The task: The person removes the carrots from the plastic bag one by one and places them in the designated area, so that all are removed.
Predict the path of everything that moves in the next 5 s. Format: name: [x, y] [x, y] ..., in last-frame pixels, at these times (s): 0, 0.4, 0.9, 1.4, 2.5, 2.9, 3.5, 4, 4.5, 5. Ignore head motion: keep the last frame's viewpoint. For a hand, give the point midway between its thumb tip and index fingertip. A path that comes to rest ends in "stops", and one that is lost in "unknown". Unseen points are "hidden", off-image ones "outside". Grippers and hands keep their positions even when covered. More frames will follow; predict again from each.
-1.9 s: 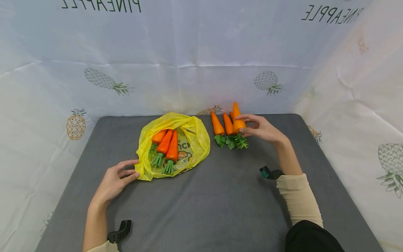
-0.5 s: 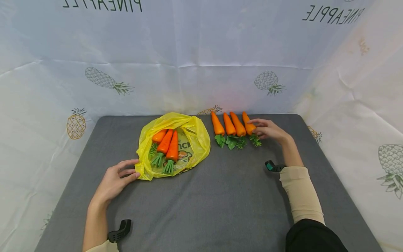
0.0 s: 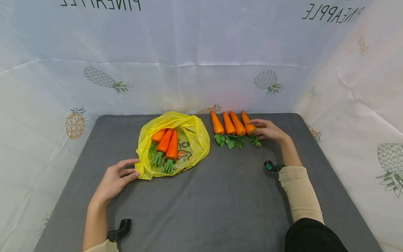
right hand: [251, 127] [250, 128] [251, 126] [246, 121] [209, 129] [193, 136] [178, 145] [170, 152] [168, 155] [166, 156]

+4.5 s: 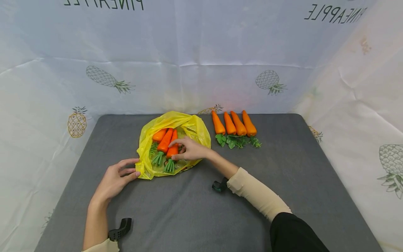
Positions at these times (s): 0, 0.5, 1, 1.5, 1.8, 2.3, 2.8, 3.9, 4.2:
red-orange carrot with green stalks: [173, 148] [173, 148] [174, 150] [177, 146] [179, 145] [186, 147] [201, 136] [243, 118] [250, 118]
right hand: [169, 154] [167, 156] [167, 159] [171, 153] [174, 152] [185, 153] [202, 143] [243, 122] [252, 121]

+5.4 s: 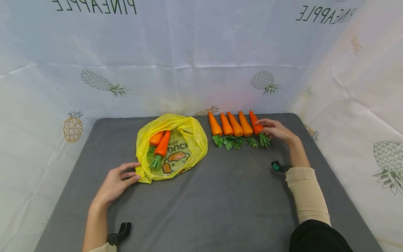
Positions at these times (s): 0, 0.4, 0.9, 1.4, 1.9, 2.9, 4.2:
right hand: [260, 127] [257, 130] [257, 130] [258, 124] [248, 121] [213, 127] [172, 142]

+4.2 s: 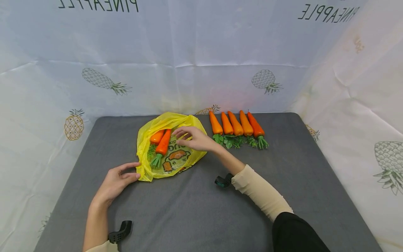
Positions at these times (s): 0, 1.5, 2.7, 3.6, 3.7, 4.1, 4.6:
red-orange carrot with green stalks: [164, 143] [167, 145] [177, 145] [200, 141] [203, 142] [212, 146] [218, 154]
right hand: [173, 140] [159, 151] [173, 149] [198, 148] [201, 149] [209, 154] [216, 160]

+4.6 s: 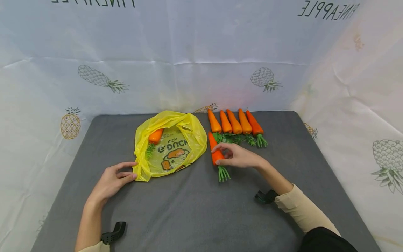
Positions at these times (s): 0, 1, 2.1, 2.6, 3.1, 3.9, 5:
right hand: [215, 159] [217, 165] [218, 153] [205, 146] [181, 139] [156, 138] [153, 141]

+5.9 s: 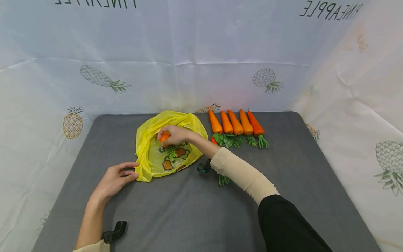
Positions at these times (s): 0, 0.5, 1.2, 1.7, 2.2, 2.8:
orange carrot with feathery leaves: [165, 138] [161, 146] [179, 148] [208, 141] [229, 145] hidden
right hand: [159, 143] [158, 155] [180, 159] [210, 152] [231, 156] unknown

